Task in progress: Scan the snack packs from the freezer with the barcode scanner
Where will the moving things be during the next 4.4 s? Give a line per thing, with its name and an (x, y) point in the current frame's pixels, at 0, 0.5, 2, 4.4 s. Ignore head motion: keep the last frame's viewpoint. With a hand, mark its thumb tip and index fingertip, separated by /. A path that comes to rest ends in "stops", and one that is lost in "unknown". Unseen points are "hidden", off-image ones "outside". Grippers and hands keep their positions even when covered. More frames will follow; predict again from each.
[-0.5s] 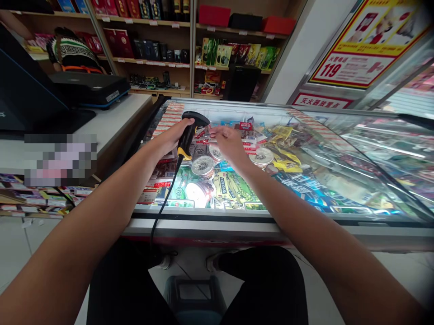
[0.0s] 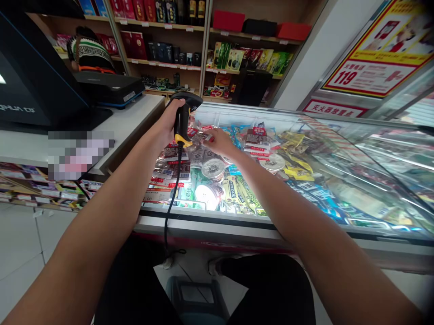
black and yellow barcode scanner: (183, 114) (195, 119) (209, 126) (213, 131)
clear snack pack with red label: (199, 140) (216, 154) (272, 174) (272, 174)
left hand: (186, 99)/(192, 111) (201, 100)/(204, 115) (211, 108)/(219, 123) (218, 113)/(224, 128)
right hand: (201, 141)/(204, 133) (212, 147)/(218, 152) (273, 142)/(275, 144) (245, 151)/(243, 149)

